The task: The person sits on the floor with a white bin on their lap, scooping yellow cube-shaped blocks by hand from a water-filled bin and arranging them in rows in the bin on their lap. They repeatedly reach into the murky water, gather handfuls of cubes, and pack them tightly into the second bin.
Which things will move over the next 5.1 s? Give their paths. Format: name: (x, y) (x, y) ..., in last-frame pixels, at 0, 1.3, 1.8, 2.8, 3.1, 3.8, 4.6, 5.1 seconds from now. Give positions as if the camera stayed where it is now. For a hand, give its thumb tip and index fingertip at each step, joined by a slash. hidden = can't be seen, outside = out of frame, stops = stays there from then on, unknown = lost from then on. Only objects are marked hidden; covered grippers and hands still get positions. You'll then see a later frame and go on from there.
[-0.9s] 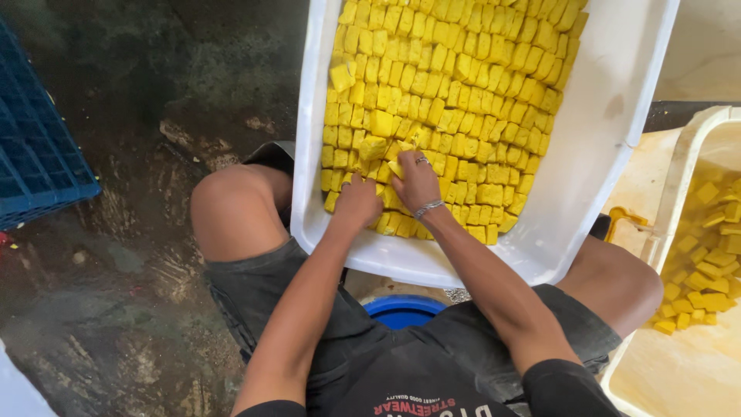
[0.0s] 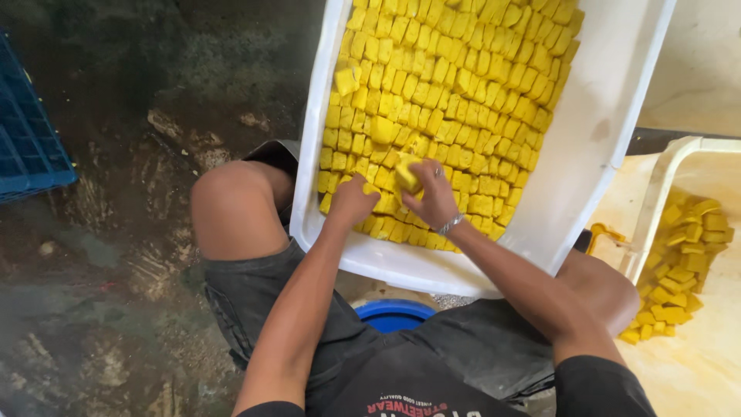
handful of yellow cubes: (406, 174) (454, 113) (499, 45) outside outside (487, 13) hidden hidden
yellow cube: (383, 130) (383, 130) (383, 130) (383, 130) (383, 130) (383, 130) (383, 130) (377, 145)
left hand: (378, 195)/(366, 180) (435, 108)/(433, 117) (466, 37)/(466, 58) (539, 60)/(527, 28) (533, 60)/(531, 40) (480, 1)/outside (351, 104)/(351, 89) (360, 95)/(359, 83)
right hand: (400, 190)/(405, 164) (421, 145)/(471, 108) (475, 69)/(531, 38) (492, 5)/outside (511, 10)/outside (501, 31)/(503, 6) (389, 124)/(404, 123) (373, 132)/(393, 122)

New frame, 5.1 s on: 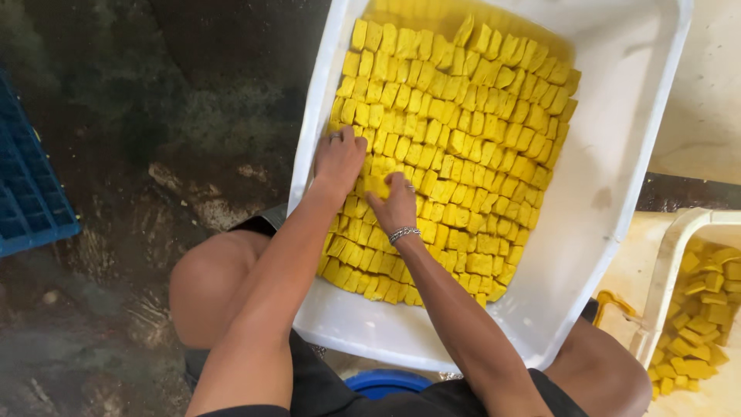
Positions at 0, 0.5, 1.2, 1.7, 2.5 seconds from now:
yellow cube: (377, 185) (359, 191) (433, 156) (499, 154) (476, 151)
yellow cube: hidden hidden (429, 169) (482, 162) (468, 149)
left hand: (355, 151)/(354, 139) (348, 166)/(351, 146) (408, 150)/(426, 147) (434, 146)/(448, 137) (459, 158)/(450, 154)
right hand: (369, 188)/(389, 177) (368, 201)/(361, 192) (440, 181)/(467, 164) (505, 163)/(498, 138) (465, 169)/(485, 137)

